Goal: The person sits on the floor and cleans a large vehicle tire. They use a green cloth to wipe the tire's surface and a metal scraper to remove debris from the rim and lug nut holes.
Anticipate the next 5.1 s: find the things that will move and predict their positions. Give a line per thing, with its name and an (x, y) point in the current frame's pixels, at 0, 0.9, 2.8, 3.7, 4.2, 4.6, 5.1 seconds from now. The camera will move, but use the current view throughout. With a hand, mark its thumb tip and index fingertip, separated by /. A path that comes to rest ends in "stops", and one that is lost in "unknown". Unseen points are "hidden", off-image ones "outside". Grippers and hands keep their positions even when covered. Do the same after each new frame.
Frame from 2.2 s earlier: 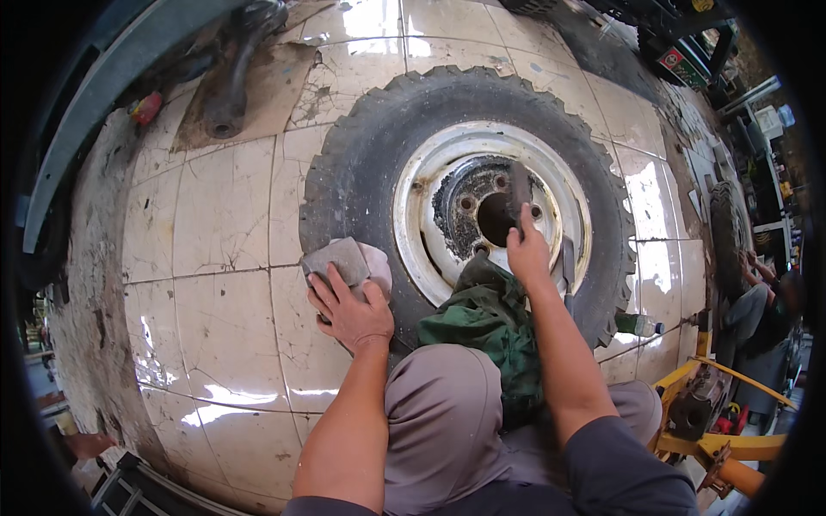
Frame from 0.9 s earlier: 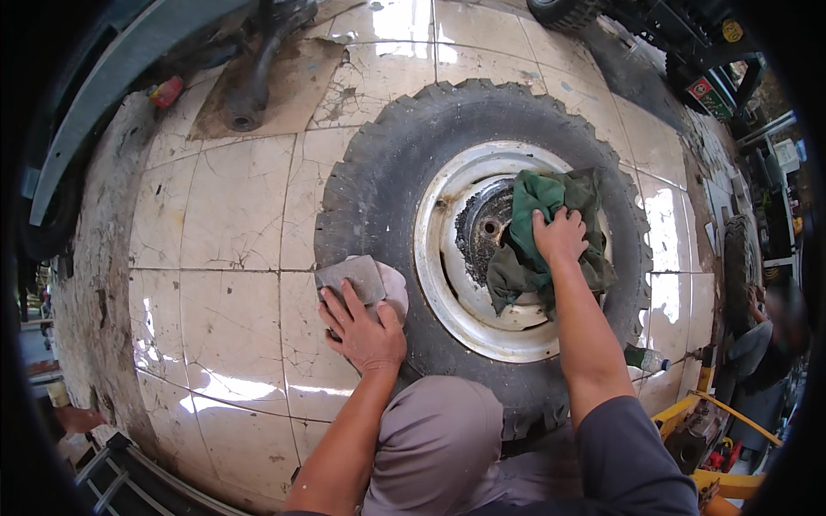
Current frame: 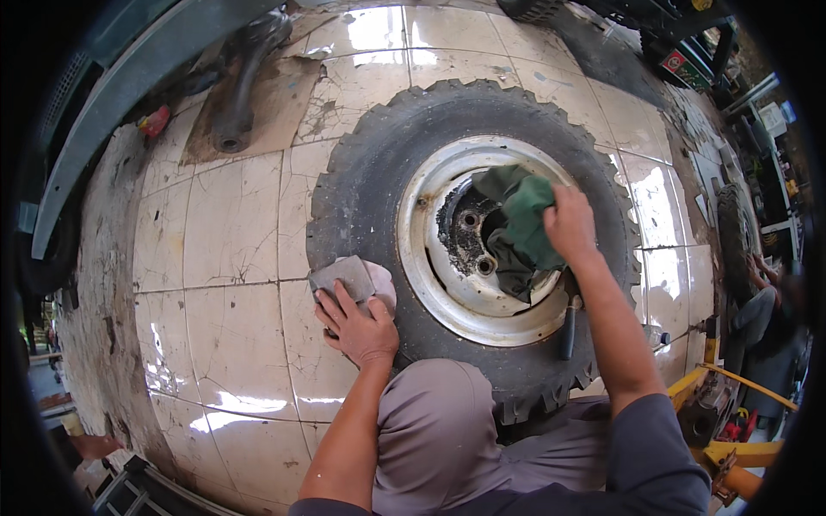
green cloth: (521, 227) (530, 234) (576, 255) (527, 273) (525, 269) (537, 268) (522, 278)
right hand: (550, 208)/(553, 190) (529, 253)/(510, 240) (608, 213)/(609, 202) (526, 215)/(514, 199) (505, 212)/(493, 203) (499, 256)/(495, 253) (496, 229)/(492, 221)

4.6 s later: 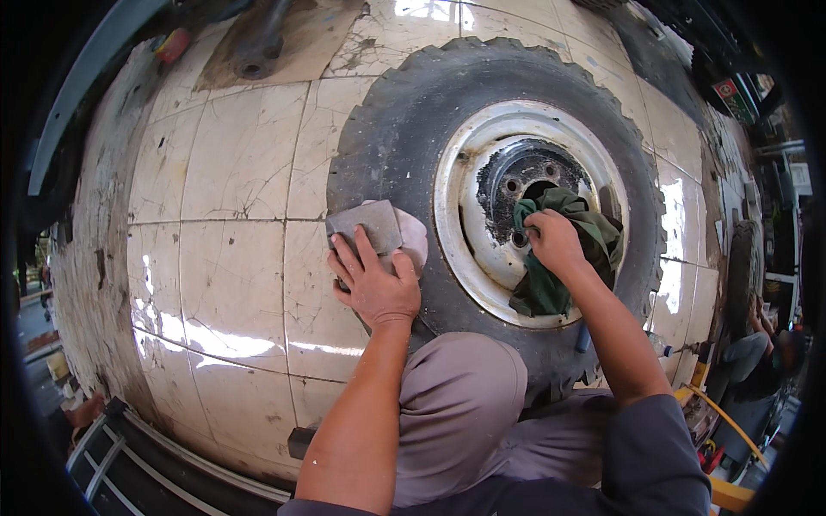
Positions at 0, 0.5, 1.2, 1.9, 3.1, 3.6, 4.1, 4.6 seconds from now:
green cloth: (568, 248) (551, 255) (574, 235) (643, 234) (634, 247) stops
right hand: (530, 227)/(527, 222) (534, 197)/(530, 188) (546, 252)/(543, 227) (655, 230)/(643, 215) (541, 253)/(519, 246) (519, 250)/(514, 246) (523, 246)/(515, 237) (528, 235)/(528, 231)

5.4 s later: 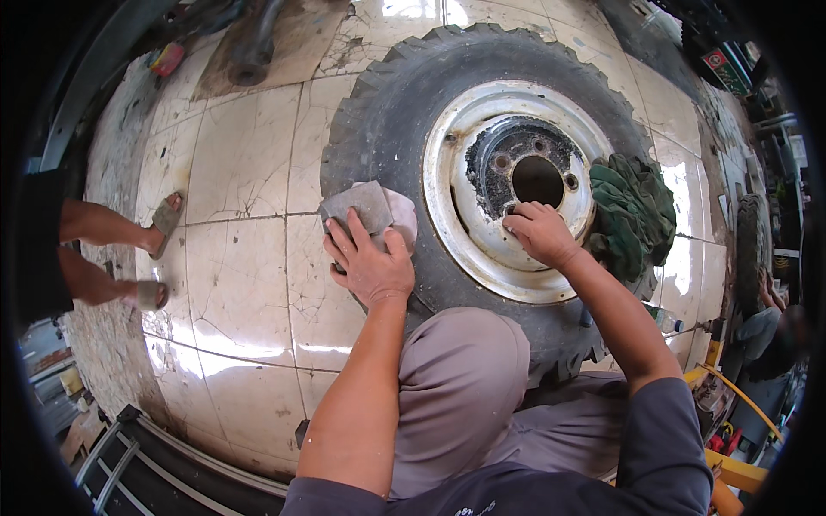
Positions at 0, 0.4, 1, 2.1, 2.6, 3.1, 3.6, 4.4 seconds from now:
green cloth: (631, 217) (645, 211) (596, 222) (578, 225) (579, 231) (591, 227) (579, 54) (414, 182)
metal scraper with blue handle: (586, 315) (586, 315) (586, 315) (586, 315) (586, 315) (586, 315) (586, 315) (597, 275)
right hand: (516, 231)/(510, 227) (577, 192)/(578, 164) (544, 245)/(535, 241) (523, 214)/(519, 200) (539, 235)/(522, 227) (620, 189)/(604, 169) unknown

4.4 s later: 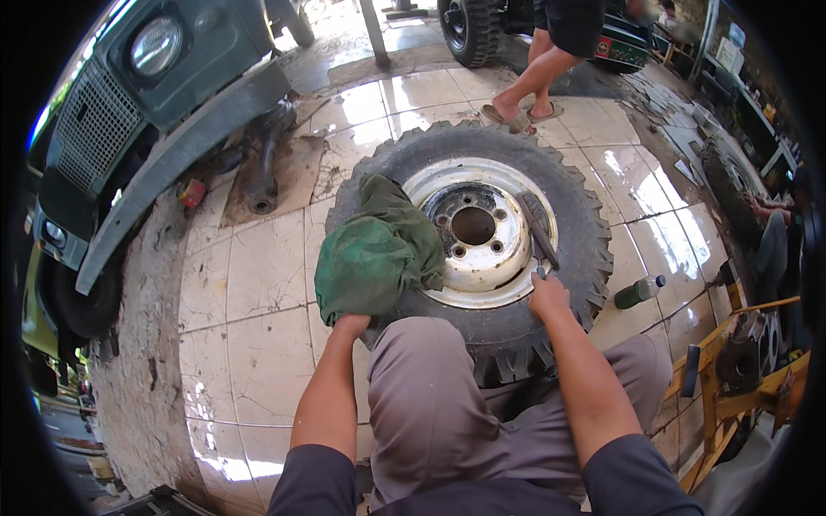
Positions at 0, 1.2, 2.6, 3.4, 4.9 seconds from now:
metal scraper with blue handle: (541, 268) (551, 263) (511, 218) (511, 220) (507, 225)
left hand: (369, 302)/(362, 292) (358, 293)/(344, 291) (398, 295)/(369, 291) stops
right hand: (534, 293)/(533, 276) (561, 268)/(563, 270) (521, 235)/(520, 225) (521, 236)/(521, 230) (510, 236)/(517, 226)

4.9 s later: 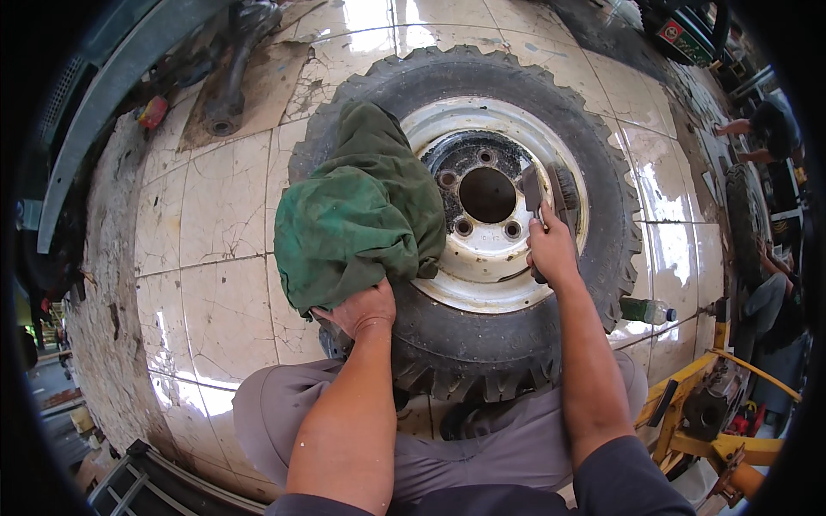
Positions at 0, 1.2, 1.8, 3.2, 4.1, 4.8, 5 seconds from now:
metal scraper with blue handle: (536, 209) (534, 210) (555, 195) (538, 202) (539, 204) (542, 199) (538, 205)
right hand: (534, 222)/(542, 207) (535, 222)/(542, 203) (564, 214)/(568, 185) (543, 221)/(548, 195) stops

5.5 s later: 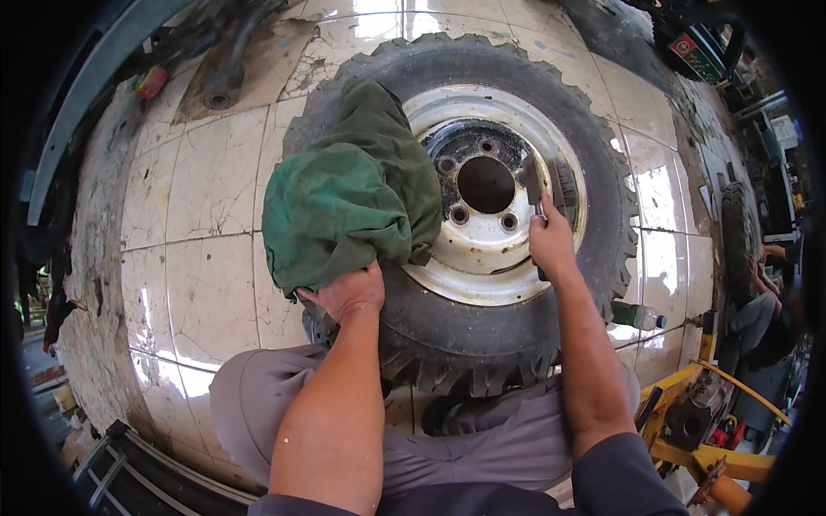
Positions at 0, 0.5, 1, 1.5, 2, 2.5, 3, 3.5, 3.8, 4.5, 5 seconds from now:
metal scraper with blue handle: (537, 200) (540, 194) (538, 189) (534, 188) (539, 184) (542, 175) stops
right hand: (537, 218)/(544, 194) (540, 215)/(547, 187) (541, 212)/(546, 182) (539, 215)/(541, 184) (540, 213)/(542, 183) (574, 213)/(554, 183) (570, 214)/(549, 186) (571, 217)/(554, 187) (569, 215)/(552, 186) (567, 211)/(552, 185) (566, 209)/(552, 185)

